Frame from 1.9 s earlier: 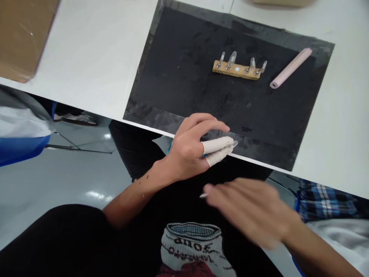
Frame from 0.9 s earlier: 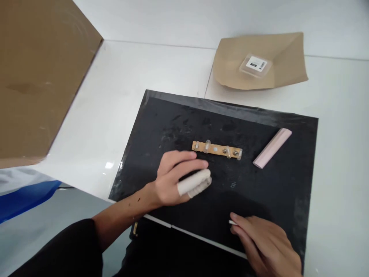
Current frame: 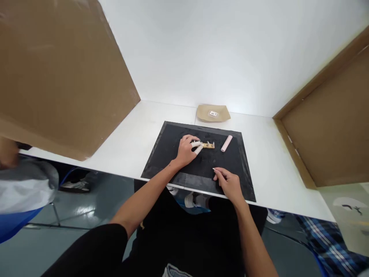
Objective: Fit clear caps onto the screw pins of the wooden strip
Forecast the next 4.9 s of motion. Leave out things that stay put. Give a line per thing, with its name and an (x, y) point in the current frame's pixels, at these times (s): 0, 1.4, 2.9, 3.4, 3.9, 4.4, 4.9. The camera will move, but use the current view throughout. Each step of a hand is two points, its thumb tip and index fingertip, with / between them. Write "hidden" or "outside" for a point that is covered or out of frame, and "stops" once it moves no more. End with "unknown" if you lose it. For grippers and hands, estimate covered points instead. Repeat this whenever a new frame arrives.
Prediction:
thin white stick tool: (214, 169) (214, 171) (214, 171) (214, 171) (214, 171) (221, 167) (231, 152)
left hand: (200, 145)/(201, 144) (202, 144)/(203, 138) (202, 145)/(202, 141) (202, 145)/(204, 141) (202, 148)/(204, 138) (191, 140)/(191, 131) (194, 129)/(190, 122)
right hand: (216, 169)/(212, 170) (216, 172)/(213, 170) (217, 172)/(213, 170) (217, 172)/(213, 170) (217, 172)/(213, 170) (224, 169)/(221, 168) (238, 153)/(238, 154)

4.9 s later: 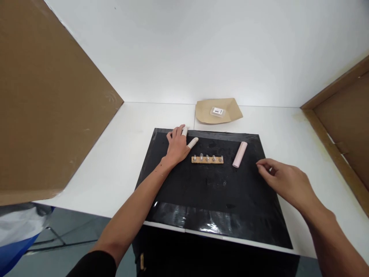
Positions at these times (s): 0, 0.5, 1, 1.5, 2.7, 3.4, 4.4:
thin white stick tool: (247, 171) (257, 149) (265, 131) (263, 131) (267, 133) (265, 135) (264, 136)
left hand: (193, 137)/(187, 127) (195, 138)/(189, 128) (194, 138)/(188, 126) (192, 136)/(187, 126) (192, 137)/(189, 128) (213, 170)/(208, 154) (215, 167)/(212, 157)
right hand: (257, 168)/(256, 168) (261, 141)/(260, 139) (261, 131)/(261, 129) (258, 129)/(257, 130) (260, 128)/(258, 128) (261, 130)/(259, 131) (260, 136)/(258, 132)

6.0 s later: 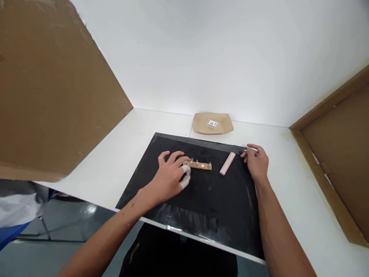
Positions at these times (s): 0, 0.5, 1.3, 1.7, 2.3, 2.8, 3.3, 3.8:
clear nail-shaped cap on metal base: hidden (181, 178) (184, 177) (185, 177) (185, 176) (186, 177) (189, 182) (195, 190)
left hand: (187, 172)/(188, 172) (180, 179)/(178, 179) (181, 176)/(181, 174) (181, 175)/(182, 174) (182, 176)/(183, 175) (183, 175)/(184, 176) (186, 180)/(189, 180) (192, 190)/(195, 189)
right hand: (247, 149)/(246, 145) (249, 150)/(248, 146) (247, 151)/(247, 146) (247, 150)/(247, 146) (246, 150)/(249, 147) (251, 148)/(251, 149) (193, 205)/(179, 204) (189, 234)/(180, 233)

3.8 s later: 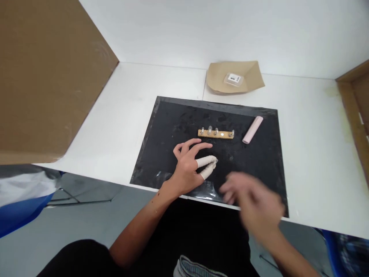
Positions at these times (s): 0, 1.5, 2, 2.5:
clear nail-shaped cap on metal base: (216, 162) (225, 181) (228, 183) (230, 184)
left hand: (212, 161)/(216, 160) (224, 181)/(225, 181) (225, 184)/(226, 183) (224, 184)/(226, 186)

